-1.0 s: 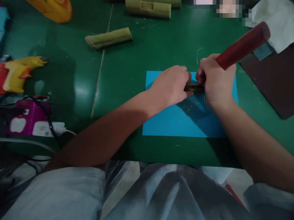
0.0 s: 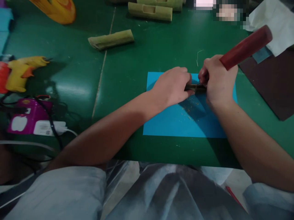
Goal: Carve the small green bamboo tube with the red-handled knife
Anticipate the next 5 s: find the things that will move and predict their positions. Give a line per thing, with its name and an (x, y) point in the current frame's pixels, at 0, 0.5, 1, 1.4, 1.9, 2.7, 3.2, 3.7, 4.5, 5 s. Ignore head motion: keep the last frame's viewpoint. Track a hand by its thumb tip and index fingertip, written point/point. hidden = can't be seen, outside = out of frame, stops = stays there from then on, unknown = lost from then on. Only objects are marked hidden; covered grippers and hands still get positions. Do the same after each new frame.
red-handled carving knife: (235, 55) (231, 53) (242, 62) (234, 58) (241, 62) (232, 81) (231, 79) (231, 86) (241, 83) (249, 67)
right hand: (203, 62)/(207, 75) (194, 61)/(205, 76) (205, 59)/(210, 77) (196, 70)/(206, 68) (202, 69)/(210, 71) (206, 73)/(206, 82) (206, 77)/(208, 75) (207, 79)/(205, 87) (226, 73)/(214, 86) (220, 60)/(228, 61)

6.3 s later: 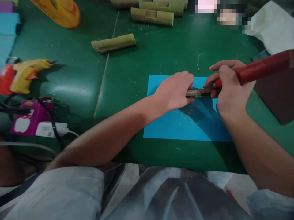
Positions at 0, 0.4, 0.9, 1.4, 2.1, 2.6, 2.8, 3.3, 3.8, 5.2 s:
red-handled carving knife: (249, 73) (242, 71) (258, 75) (247, 73) (237, 76) (237, 73) (237, 73) (236, 73) (235, 73) (237, 69)
left hand: (187, 97)/(188, 90) (190, 98)/(188, 90) (187, 98)/(187, 94) (189, 100)/(189, 94) (188, 99)/(190, 95) (188, 99)/(190, 94) (187, 99)/(189, 94) (187, 99)/(188, 95) stops
right hand: (216, 60)/(213, 74) (206, 67)/(204, 76) (220, 59)/(215, 73) (207, 71)/(213, 88) (197, 69)/(206, 89) (197, 70)/(207, 88) (198, 71)/(206, 87) (197, 73)/(206, 87) (196, 74)/(206, 88) (201, 70)/(209, 86)

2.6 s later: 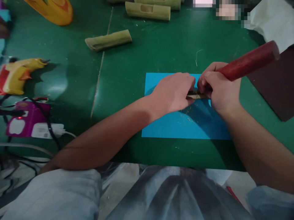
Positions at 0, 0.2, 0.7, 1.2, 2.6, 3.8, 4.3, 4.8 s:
red-handled carving knife: (236, 69) (236, 69) (235, 69) (234, 69) (237, 65) (233, 67) (232, 64) (234, 64)

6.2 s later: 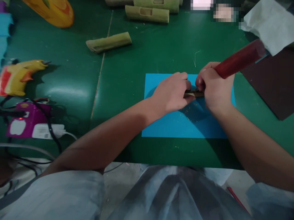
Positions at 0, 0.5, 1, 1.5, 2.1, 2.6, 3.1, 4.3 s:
red-handled carving knife: (229, 66) (235, 61) (230, 64) (234, 66) (231, 67) (231, 67) (236, 73) (236, 71)
right hand: (195, 66)/(203, 81) (200, 64)/(208, 79) (194, 66)/(203, 81) (198, 65)/(207, 83) (196, 68)/(203, 81) (197, 69)/(203, 82) (200, 72)/(206, 88) (198, 69)/(206, 87)

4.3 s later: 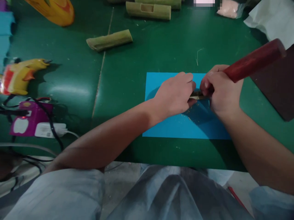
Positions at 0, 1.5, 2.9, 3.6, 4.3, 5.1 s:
red-handled carving knife: (240, 70) (271, 70) (249, 74) (248, 75) (244, 71) (249, 71)
right hand: (200, 68)/(208, 86) (239, 47)/(228, 80) (211, 66)/(214, 85) (212, 66)/(214, 86) (205, 69)/(211, 85) (212, 67)/(216, 82)

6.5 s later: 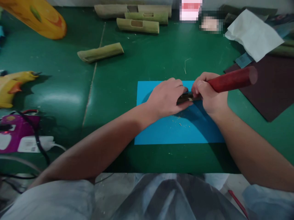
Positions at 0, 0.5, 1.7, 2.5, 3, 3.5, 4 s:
red-handled carving knife: (221, 83) (221, 80) (224, 75) (211, 82) (212, 68) (228, 67) (217, 71)
right hand: (190, 77)/(197, 93) (189, 78)/(197, 91) (192, 77)/(199, 91) (176, 81)/(192, 87) (183, 73)/(195, 83) (192, 67)/(203, 85) (184, 72)/(198, 85)

